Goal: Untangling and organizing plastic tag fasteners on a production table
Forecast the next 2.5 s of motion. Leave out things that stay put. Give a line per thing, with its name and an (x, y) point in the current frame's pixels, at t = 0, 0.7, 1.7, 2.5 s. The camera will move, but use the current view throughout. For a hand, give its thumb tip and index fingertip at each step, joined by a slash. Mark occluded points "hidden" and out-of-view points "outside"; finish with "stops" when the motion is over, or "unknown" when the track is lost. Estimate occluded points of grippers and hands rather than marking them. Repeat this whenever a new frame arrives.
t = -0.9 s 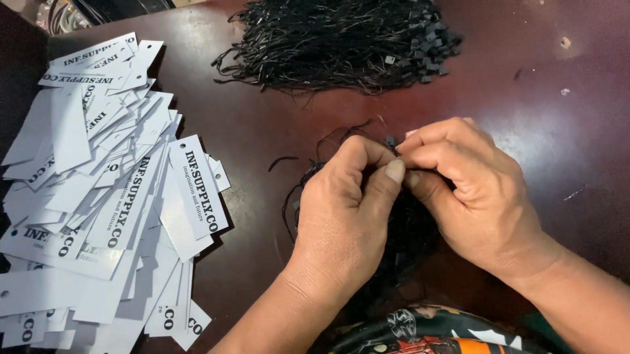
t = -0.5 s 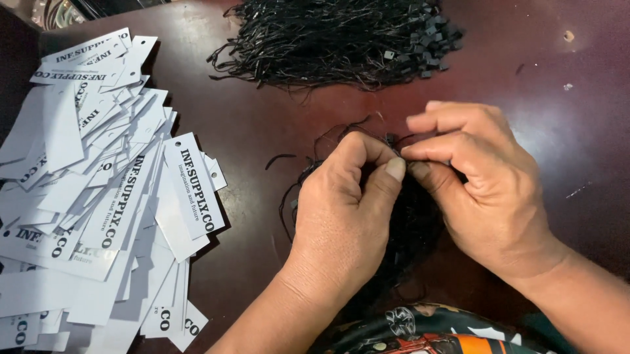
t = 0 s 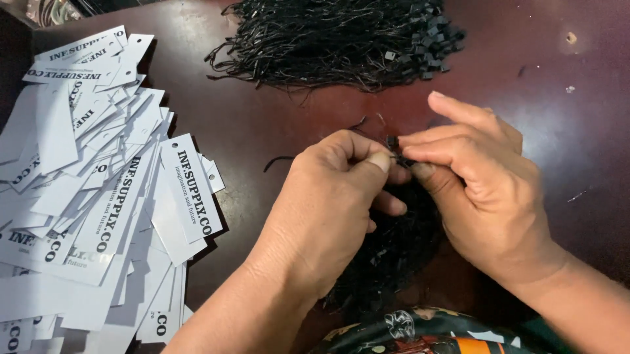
black string tag fastener: (397, 155) (401, 150) (408, 149) (399, 143)
left hand: (383, 154)/(392, 168) (409, 157)/(399, 178) (378, 158)/(386, 114) (382, 155)/(374, 185)

